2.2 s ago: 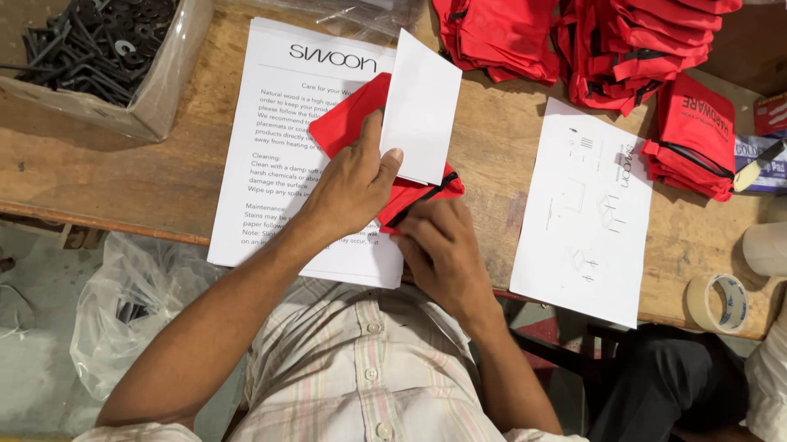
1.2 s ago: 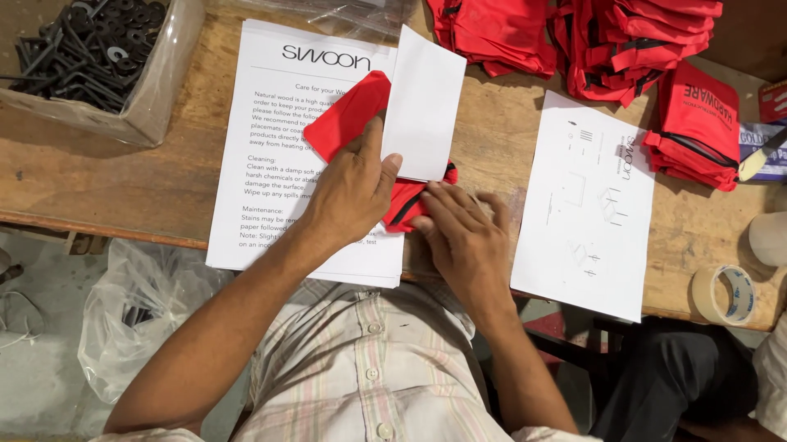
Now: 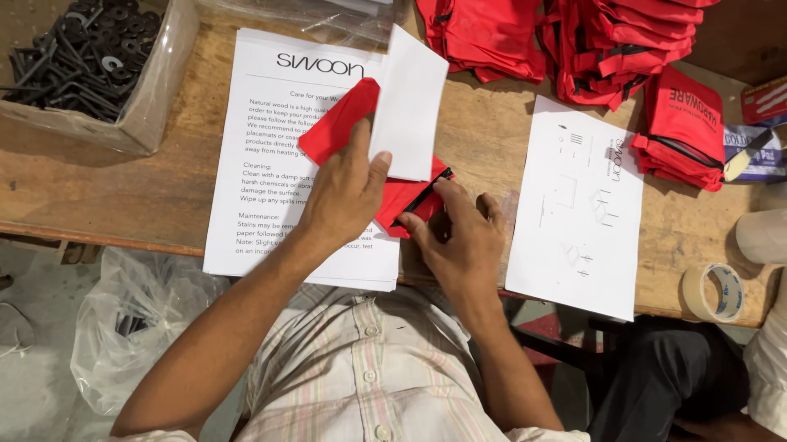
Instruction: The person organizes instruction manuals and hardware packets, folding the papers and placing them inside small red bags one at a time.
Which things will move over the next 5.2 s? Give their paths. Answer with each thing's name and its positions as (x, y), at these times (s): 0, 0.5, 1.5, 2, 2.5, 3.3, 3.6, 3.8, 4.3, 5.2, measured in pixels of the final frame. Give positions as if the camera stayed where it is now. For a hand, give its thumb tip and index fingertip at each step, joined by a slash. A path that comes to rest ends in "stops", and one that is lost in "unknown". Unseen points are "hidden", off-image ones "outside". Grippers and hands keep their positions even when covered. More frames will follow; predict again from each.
red zippered hardware pouch: (371, 157) (373, 158) (420, 139) (392, 151) (381, 153) (335, 158) (345, 153) (349, 155) (349, 153) (348, 148)
folded white instruction papers: (409, 104) (543, 127) (473, 207) (449, 229) (457, 206) (402, 178) (512, 167) (481, 206) (436, 242) (403, 256)
left hand: (388, 157)/(370, 124) (478, 214)/(456, 146) (457, 226)/(472, 196) (451, 219)/(445, 203) (447, 241)/(449, 216) (332, 238)/(344, 204) (369, 217)/(364, 209) (375, 223)/(371, 211) (354, 208)/(358, 183) (361, 206)/(359, 198)
right hand: (402, 221)/(438, 190) (556, 193)/(622, 157) (479, 219)/(466, 203) (464, 222)/(451, 218) (450, 237)/(447, 217) (408, 193)/(405, 193) (516, 199)/(530, 181) (517, 249)/(515, 228) (465, 275)/(456, 252) (429, 258)/(436, 223)

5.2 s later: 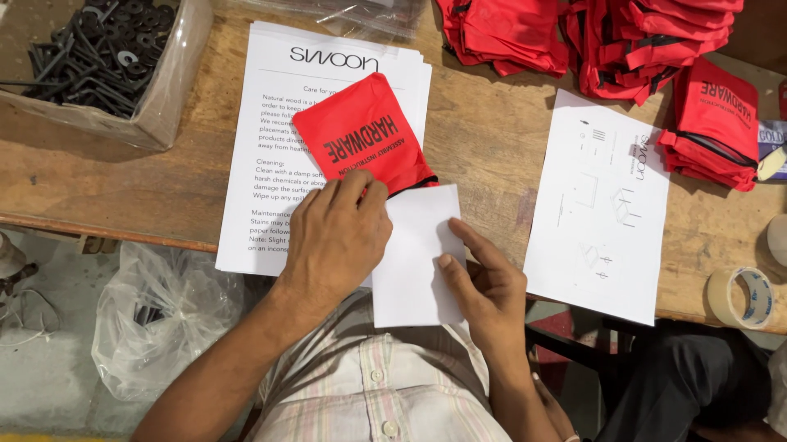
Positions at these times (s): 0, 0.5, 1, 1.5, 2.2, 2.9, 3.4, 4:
red zippered hardware pouch: (364, 145) (363, 142) (361, 133) (370, 126) (363, 104) (391, 169) (503, 148) (689, 141)
folded white instruction papers: (418, 255) (422, 247) (413, 245) (406, 247) (419, 226) (485, 219) (533, 233) (731, 136)
left hand: (377, 204)/(375, 196) (378, 200)/(371, 201) (394, 189)/(397, 185) (432, 177)/(428, 168) (420, 176)/(430, 157) (483, 231)/(493, 209) (496, 280)/(507, 256) (379, 293)/(397, 258)
right hand: (445, 258)/(453, 222) (451, 247)/(464, 212) (440, 246)/(455, 206) (427, 246)/(442, 198) (445, 253)/(440, 249) (465, 234)/(480, 220) (575, 220)/(580, 211) (757, 198)/outside

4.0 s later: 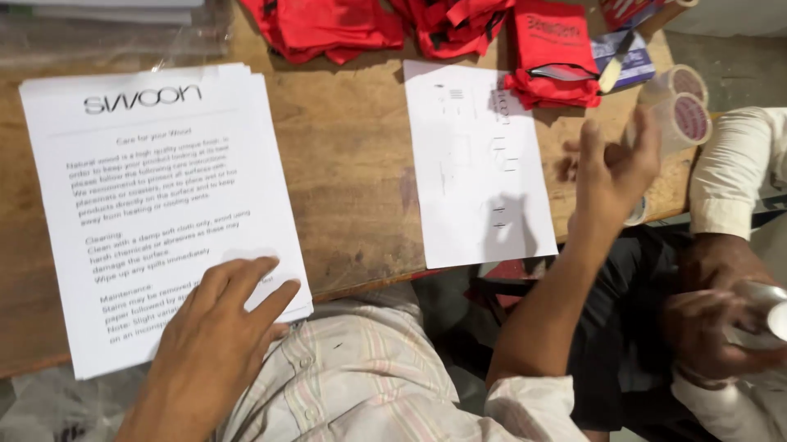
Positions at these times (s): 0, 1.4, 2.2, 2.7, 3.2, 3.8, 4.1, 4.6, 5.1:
Swoon wood care text sheet: (166, 215) (166, 215) (166, 215) (166, 215) (143, 238) (159, 270) (111, 268) (206, 331) (152, 244)
Swoon assembly diagram sheet: (477, 163) (477, 163) (468, 173) (470, 166) (469, 164) (338, 213) (261, 242) (177, 225) (147, 242)
left hand: (281, 331)/(290, 287) (324, 395)/(323, 360) (227, 387)/(214, 354) (196, 349)/(212, 295) (143, 360)/(149, 343) (84, 373)/(118, 391) (20, 377)/(57, 370) outside (24, 322)/outside
right hand: (597, 125)/(645, 108) (449, 270)/(442, 225) (472, 269)/(476, 248) (476, 261)/(482, 242) (467, 260)/(471, 246) unknown

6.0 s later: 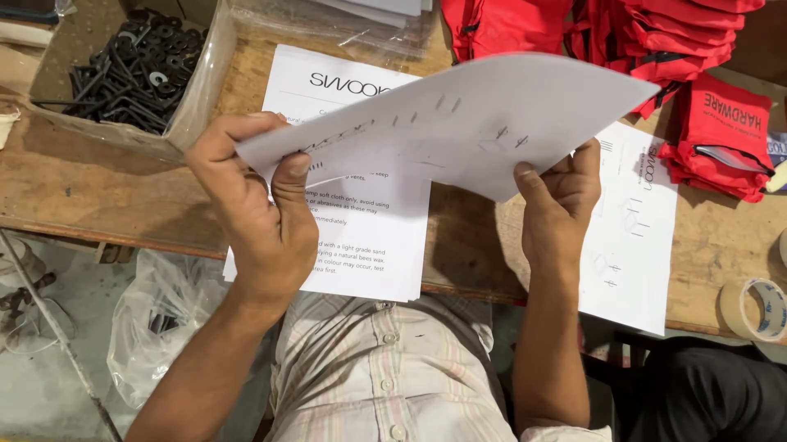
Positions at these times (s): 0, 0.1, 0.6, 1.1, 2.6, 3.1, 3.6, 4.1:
Swoon wood care text sheet: (443, 129) (445, 139) (451, 168) (444, 186) (392, 179) (395, 190) stops
Swoon assembly diagram sheet: (449, 133) (451, 141) (454, 171) (445, 185) hidden hidden hidden hidden
left hand: (311, 154)/(269, 138) (310, 156)/(270, 142) (325, 129)/(312, 84) (327, 141)/(328, 122) (325, 137)/(325, 121) (325, 138)/(324, 120) (324, 138)/(324, 126) (324, 136)/(323, 127)
right hand: (518, 169)/(552, 127) (511, 172)/(550, 125) (568, 184)/(578, 164) (554, 219)/(578, 186) (455, 232)/(414, 211) (465, 241)/(424, 223) (470, 243)/(429, 224) (469, 252)/(426, 231)

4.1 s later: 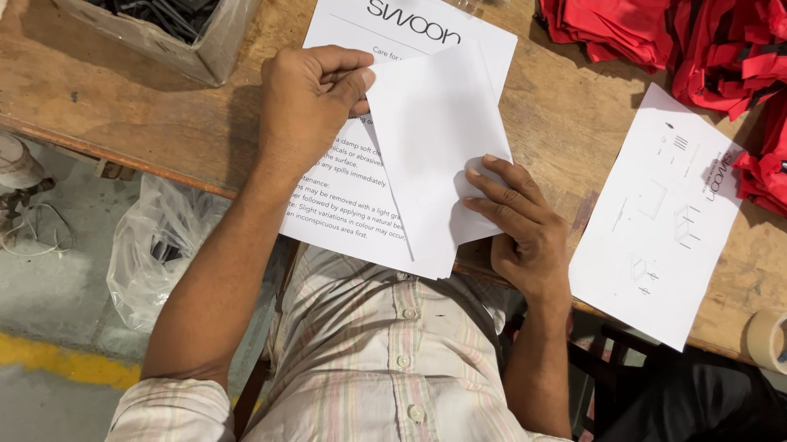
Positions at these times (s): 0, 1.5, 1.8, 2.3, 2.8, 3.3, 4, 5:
Swoon wood care text sheet: (440, 147) (442, 151) (439, 146) (444, 155) (508, 76) (427, 115) (421, 118) (414, 117)
left hand: (371, 70)/(371, 59) (378, 81)/(389, 64) (378, 84)/(389, 68) (377, 85)/(391, 65) (434, 87)/(438, 26) (449, 223)/(447, 182) (416, 224)/(411, 196) (417, 222)/(419, 189)
right hand: (507, 232)/(467, 201) (465, 109)/(474, 64) (489, 170)/(493, 130) (527, 231)/(530, 207) (514, 145)/(523, 147) (495, 171)/(488, 126) (482, 177)/(436, 135) (476, 184)/(421, 141)

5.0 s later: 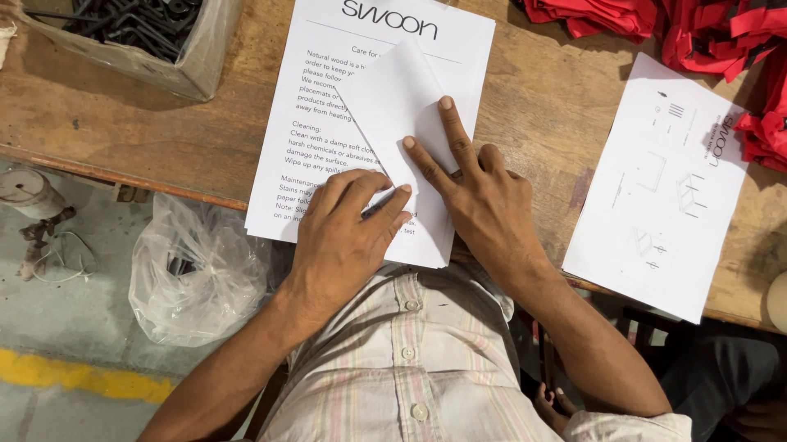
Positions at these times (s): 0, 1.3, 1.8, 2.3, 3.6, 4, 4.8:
Swoon wood care text sheet: (396, 119) (411, 121) (414, 122) (406, 115) (418, 127) (426, 130) (432, 97)
left hand: (408, 224)/(407, 191) (413, 219)/(410, 197) (424, 204)/(423, 189) (420, 183)/(476, 139) (430, 140)/(450, 90) (421, 136)/(438, 78) (383, 70)/(372, 75)
right hand: (467, 179)/(406, 142) (484, 170)/(499, 101) (496, 202)/(476, 169) (495, 192)/(486, 164) (483, 174)/(459, 112) (486, 187)/(489, 155) outside

